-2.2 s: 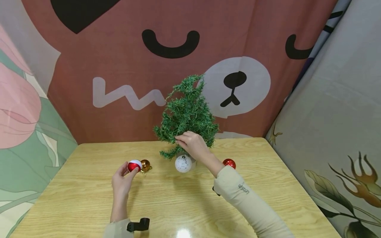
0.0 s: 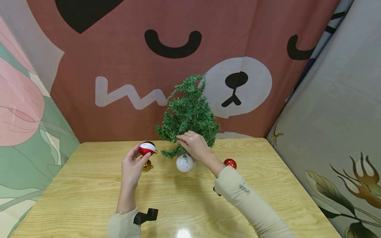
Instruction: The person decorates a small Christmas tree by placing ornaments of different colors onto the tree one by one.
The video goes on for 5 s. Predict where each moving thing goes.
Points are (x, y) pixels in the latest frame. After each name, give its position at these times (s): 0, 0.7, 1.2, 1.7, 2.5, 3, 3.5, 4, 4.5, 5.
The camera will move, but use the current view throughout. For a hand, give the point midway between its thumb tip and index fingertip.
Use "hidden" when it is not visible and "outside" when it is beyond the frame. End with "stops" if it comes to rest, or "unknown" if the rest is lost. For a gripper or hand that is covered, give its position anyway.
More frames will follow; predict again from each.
red, white and black striped ball ornament: (148, 149) (151, 144) (154, 142) (157, 140) (159, 138) (160, 138) (161, 138) (156, 139) stops
left hand: (146, 149) (149, 145) (153, 143) (156, 140) (157, 139) (159, 139) (159, 139) (155, 139) stops

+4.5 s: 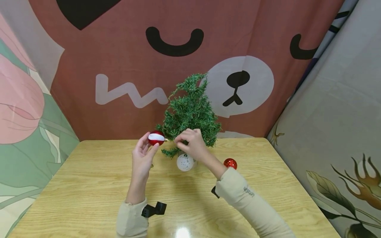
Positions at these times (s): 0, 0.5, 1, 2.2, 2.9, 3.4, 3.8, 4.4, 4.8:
red, white and black striped ball ornament: (157, 138) (157, 137) (157, 134) (160, 135) (160, 134) (161, 139) (161, 143) (163, 145) (160, 143)
left hand: (155, 139) (156, 137) (157, 135) (160, 135) (160, 133) (160, 138) (161, 142) stops
right hand: (177, 142) (175, 137) (175, 134) (175, 134) (180, 136) (181, 137) (177, 134) (174, 136) (174, 136)

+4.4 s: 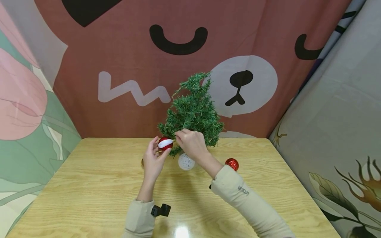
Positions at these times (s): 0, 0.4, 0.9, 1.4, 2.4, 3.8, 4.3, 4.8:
red, white and black striped ball ornament: (166, 144) (162, 142) (167, 143) (169, 149) (173, 150) stops
left hand: (166, 142) (163, 142) (168, 142) (170, 149) (173, 151) stops
right hand: (177, 135) (176, 135) (176, 135) (177, 135) (178, 136) (181, 128) (185, 117) (190, 105)

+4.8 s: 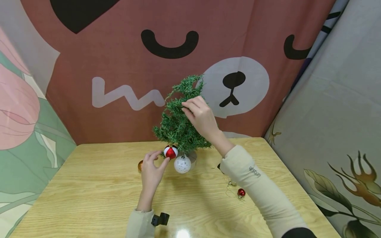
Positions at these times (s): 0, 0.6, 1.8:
left hand: (167, 155) (163, 158) (153, 162)
right hand: (183, 107) (180, 96) (174, 93)

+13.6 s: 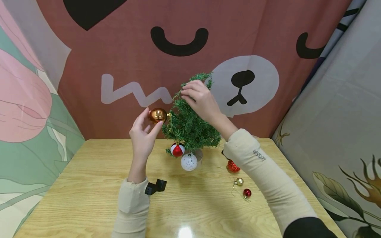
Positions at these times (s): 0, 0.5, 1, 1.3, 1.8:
right hand: (183, 94) (182, 101) (175, 111) (172, 110) (170, 112)

